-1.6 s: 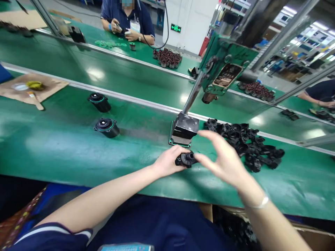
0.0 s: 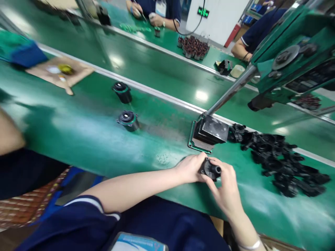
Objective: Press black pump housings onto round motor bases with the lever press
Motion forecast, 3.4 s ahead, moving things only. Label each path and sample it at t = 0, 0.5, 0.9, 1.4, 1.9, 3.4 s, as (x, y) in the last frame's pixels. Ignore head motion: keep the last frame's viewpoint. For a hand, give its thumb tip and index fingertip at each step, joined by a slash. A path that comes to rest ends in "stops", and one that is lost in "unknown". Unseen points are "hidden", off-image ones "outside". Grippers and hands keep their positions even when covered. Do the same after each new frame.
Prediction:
round black motor base: (205, 169) (269, 198) outside stops
black pump housing: (211, 170) (302, 207) outside hidden hidden hidden
round black motor base: (128, 121) (128, 121) (162, 139) (201, 159) (202, 162) (197, 162)
black pump housing: hidden hidden hidden (251, 185) (225, 177) (207, 161)
right hand: (201, 175)/(209, 162) (291, 206)/(299, 201) outside (257, 191)/(254, 185) (222, 178)/(224, 173) (202, 164)/(212, 160)

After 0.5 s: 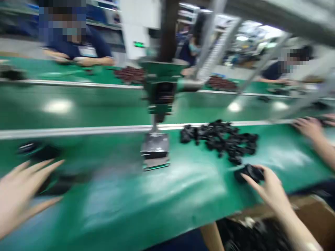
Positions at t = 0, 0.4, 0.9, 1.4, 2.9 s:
round black motor base: (241, 176) (281, 150) stops
black pump housing: (254, 174) (304, 151) hidden hidden hidden
round black motor base: (54, 183) (108, 181) (161, 179) (162, 181) (158, 184)
black pump housing: hidden hidden (217, 176) (192, 182) (161, 180)
right hand: (246, 179)/(254, 168) (268, 147)/(275, 144) (221, 180)/(220, 173) (190, 185)/(191, 178) (158, 186)/(165, 176)

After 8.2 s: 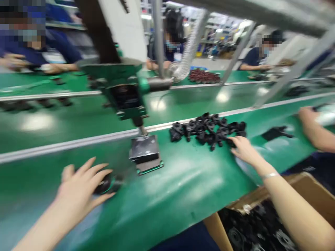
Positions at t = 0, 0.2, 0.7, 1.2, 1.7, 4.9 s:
round black motor base: hidden (111, 202) (120, 204) (122, 195) (113, 199) (110, 146)
black pump housing: (231, 142) (235, 146) (171, 183) (168, 181) (146, 189) (148, 134)
right hand: (234, 143)/(233, 137) (230, 148)/(230, 143) (178, 182)/(166, 174) (168, 185)/(167, 178) (147, 194)/(145, 185) unknown

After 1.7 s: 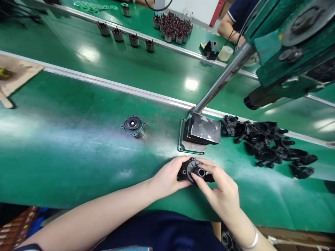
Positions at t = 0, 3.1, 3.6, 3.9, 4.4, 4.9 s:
round black motor base: (185, 172) (243, 129) (239, 133) (237, 132) (239, 135) (200, 194)
black pump housing: (197, 172) (230, 119) (230, 116) (230, 117) (230, 118) (204, 180)
left hand: (192, 182)/(193, 158) (230, 133)/(228, 107) (233, 134)/(228, 107) (232, 133)/(227, 107) (230, 135)/(228, 108) (202, 190)/(204, 167)

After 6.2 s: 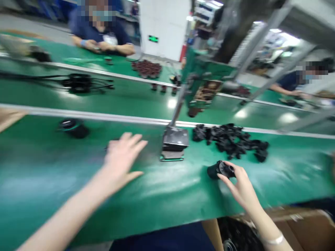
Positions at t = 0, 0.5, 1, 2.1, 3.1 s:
round black motor base: (215, 171) (288, 163) hidden (262, 157) (262, 157)
black pump housing: (226, 169) (301, 162) hidden hidden hidden
round black motor base: (110, 149) (144, 163) (168, 172) (173, 178) (167, 180)
black pump housing: hidden hidden (264, 166) (192, 171) (174, 175)
left hand: (149, 170)/(149, 147) (161, 169)/(161, 150) (171, 181)/(169, 155) (174, 188)/(172, 166) (175, 187)/(171, 165)
right hand: (218, 177)/(224, 164) (285, 155)/(297, 154) (259, 166)/(257, 160) (191, 173)/(194, 169) (174, 181)/(175, 172)

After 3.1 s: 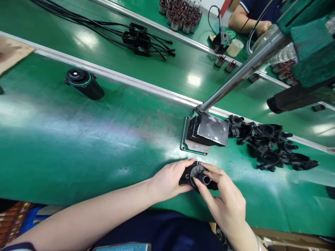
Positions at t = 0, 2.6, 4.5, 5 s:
round black motor base: (187, 176) (200, 117) (180, 163) (245, 177)
black pump housing: (200, 177) (216, 112) (192, 170) (273, 195)
round black motor base: (85, 84) (85, 84) (85, 84) (78, 82)
left hand: (194, 187)/(197, 162) (238, 138)/(239, 107) (190, 203)/(201, 179) (80, 90)/(84, 68)

